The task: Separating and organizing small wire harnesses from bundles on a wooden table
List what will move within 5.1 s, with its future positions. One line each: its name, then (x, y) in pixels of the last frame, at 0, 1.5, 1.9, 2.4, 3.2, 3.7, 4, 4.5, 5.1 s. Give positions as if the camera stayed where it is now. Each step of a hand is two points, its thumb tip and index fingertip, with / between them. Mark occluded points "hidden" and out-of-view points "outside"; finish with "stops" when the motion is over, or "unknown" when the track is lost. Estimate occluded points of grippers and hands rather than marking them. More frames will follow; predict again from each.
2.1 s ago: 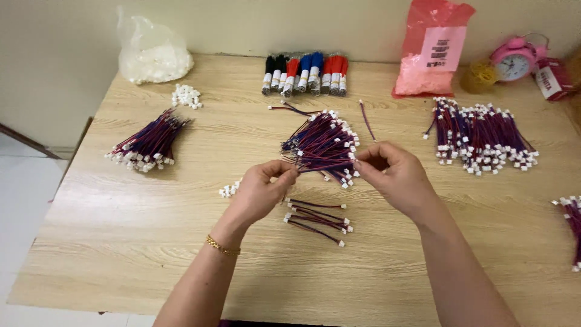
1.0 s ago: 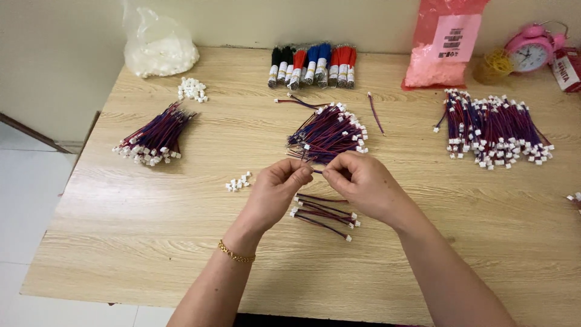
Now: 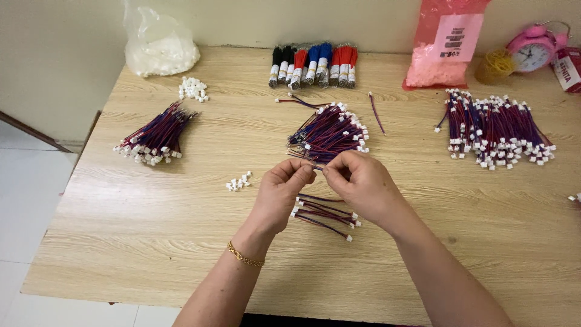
red and blue wire harness: (320, 168) (310, 176) (312, 179) (318, 177) (322, 178) stops
small white connector: hidden (263, 183) (277, 178) (299, 170) (312, 175) (316, 176) stops
left hand: (312, 165)/(314, 166) (241, 164)/(238, 155) (270, 181)/(267, 178) (297, 172)/(303, 163) (306, 173)/(315, 167) (309, 174)/(318, 168) stops
right hand: (326, 171)/(328, 174) (315, 181)/(316, 183) (316, 185)/(317, 184) (321, 180)/(322, 183) (326, 181)/(329, 186) stops

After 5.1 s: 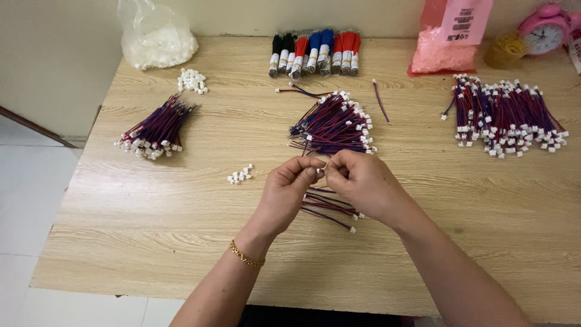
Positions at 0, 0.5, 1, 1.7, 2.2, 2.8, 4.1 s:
red and blue wire harness: (325, 169) (326, 161) (325, 163) (326, 165) (323, 190) stops
red and blue wire harness: (305, 148) (305, 148) (305, 148) (305, 148) (305, 148) (300, 151) (323, 170)
small white connector: (320, 171) (319, 161) (317, 163) (319, 165) (311, 187) (296, 186) hidden
left hand: (313, 167)/(322, 161) (315, 160)/(323, 153) (313, 163)/(319, 155) (313, 165)/(321, 157) (307, 186)/(315, 182) (296, 162)/(291, 162) (313, 174)/(316, 175)
right hand: (328, 173)/(329, 177) (329, 162)/(327, 162) (327, 170)/(331, 168) (335, 166)/(335, 170) (333, 193)/(336, 189) (341, 164)/(343, 160) (367, 144)/(356, 123)

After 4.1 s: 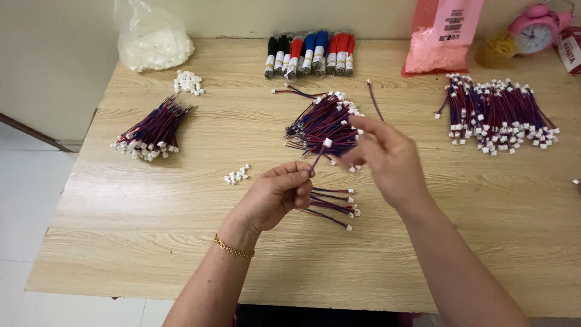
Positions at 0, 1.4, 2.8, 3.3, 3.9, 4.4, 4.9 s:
red and blue wire harness: (316, 162) (322, 167) (312, 166) (297, 168) (307, 166) (315, 166) (317, 159)
left hand: (308, 171)/(312, 172) (310, 175)/(316, 175) (310, 167)/(314, 166) (268, 158)/(263, 149) (247, 163)/(246, 160) (282, 162)/(278, 157) (301, 159)/(311, 152)
right hand: (361, 141)/(350, 121) (334, 158)/(333, 151) (327, 168)/(323, 164) (319, 172)/(322, 174) (323, 176)/(322, 177) (323, 171)/(324, 175) (323, 167)/(325, 173)

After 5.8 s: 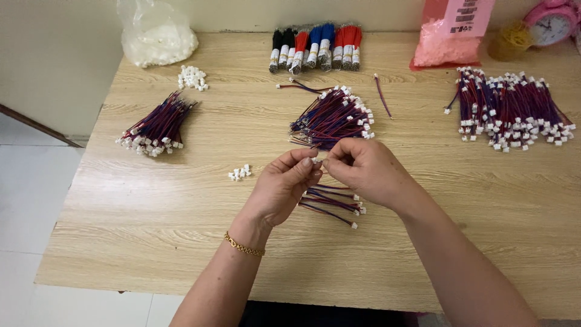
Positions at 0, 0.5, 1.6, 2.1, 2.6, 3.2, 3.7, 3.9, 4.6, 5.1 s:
red and blue wire harness: (323, 161) (326, 163) (323, 156) (326, 155) (328, 160) (346, 179) stops
red and blue wire harness: hidden hidden hidden hidden hidden hidden hidden hidden (348, 118) (352, 106)
left hand: (309, 159)/(314, 153) (314, 162)/(317, 155) (308, 156)/(314, 152) (310, 157)/(315, 152) (317, 161)/(319, 157) (308, 180)/(310, 171) (314, 175)/(318, 168) (317, 174)/(320, 168) (317, 167)/(319, 160) (323, 132)/(322, 109)
right hand: (325, 161)/(330, 168) (330, 163)/(331, 170) (326, 162)/(326, 163) (331, 156)/(335, 161) (325, 162)/(333, 167) (375, 142)/(374, 135) (366, 143)/(365, 134) (364, 142)/(365, 134) (363, 116)/(362, 105) (372, 100)/(377, 90)

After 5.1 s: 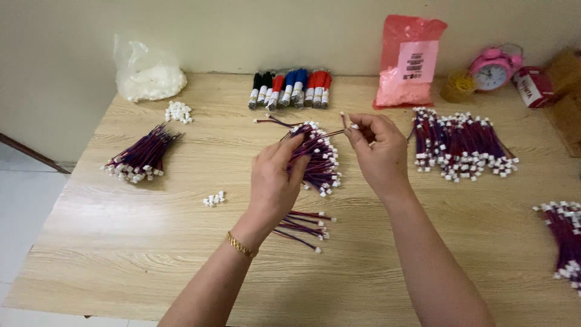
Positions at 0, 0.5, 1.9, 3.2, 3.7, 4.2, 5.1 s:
red and blue wire harness: (330, 134) (324, 147) (306, 171) (307, 175) (309, 180) stops
left hand: (304, 158)/(303, 137) (319, 153)/(324, 150) (296, 167)/(302, 169) (235, 181)/(229, 172) (233, 189)/(232, 189) (295, 182)/(293, 172) (300, 180)/(303, 171)
right hand: (349, 129)/(353, 119) (327, 147)/(334, 132) (314, 173)/(312, 175) (311, 175)/(311, 176) (313, 179)/(311, 181) stops

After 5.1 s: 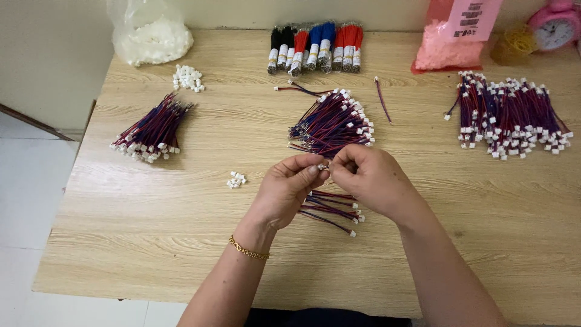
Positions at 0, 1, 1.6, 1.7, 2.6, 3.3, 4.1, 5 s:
red and blue wire harness: (330, 167) (328, 163) (321, 158) (319, 152) (322, 157) (323, 158) (339, 193) (339, 193)
small white connector: (321, 167) (323, 164) (318, 159) (314, 153) (317, 159) (318, 159) hidden hidden
left hand: (317, 168)/(320, 158) (320, 164)/(323, 156) (315, 159)/(318, 152) (311, 153)/(315, 146) (313, 158)/(316, 151) (317, 160)/(319, 152) (320, 187)/(321, 177) (317, 163)/(321, 154)
right hand: (331, 168)/(334, 172) (332, 169)/(335, 170) (321, 160)/(323, 160) (323, 154)/(320, 150) (328, 162)/(334, 165) (327, 155)/(331, 164) (358, 156)/(357, 149) (350, 130)/(350, 121)

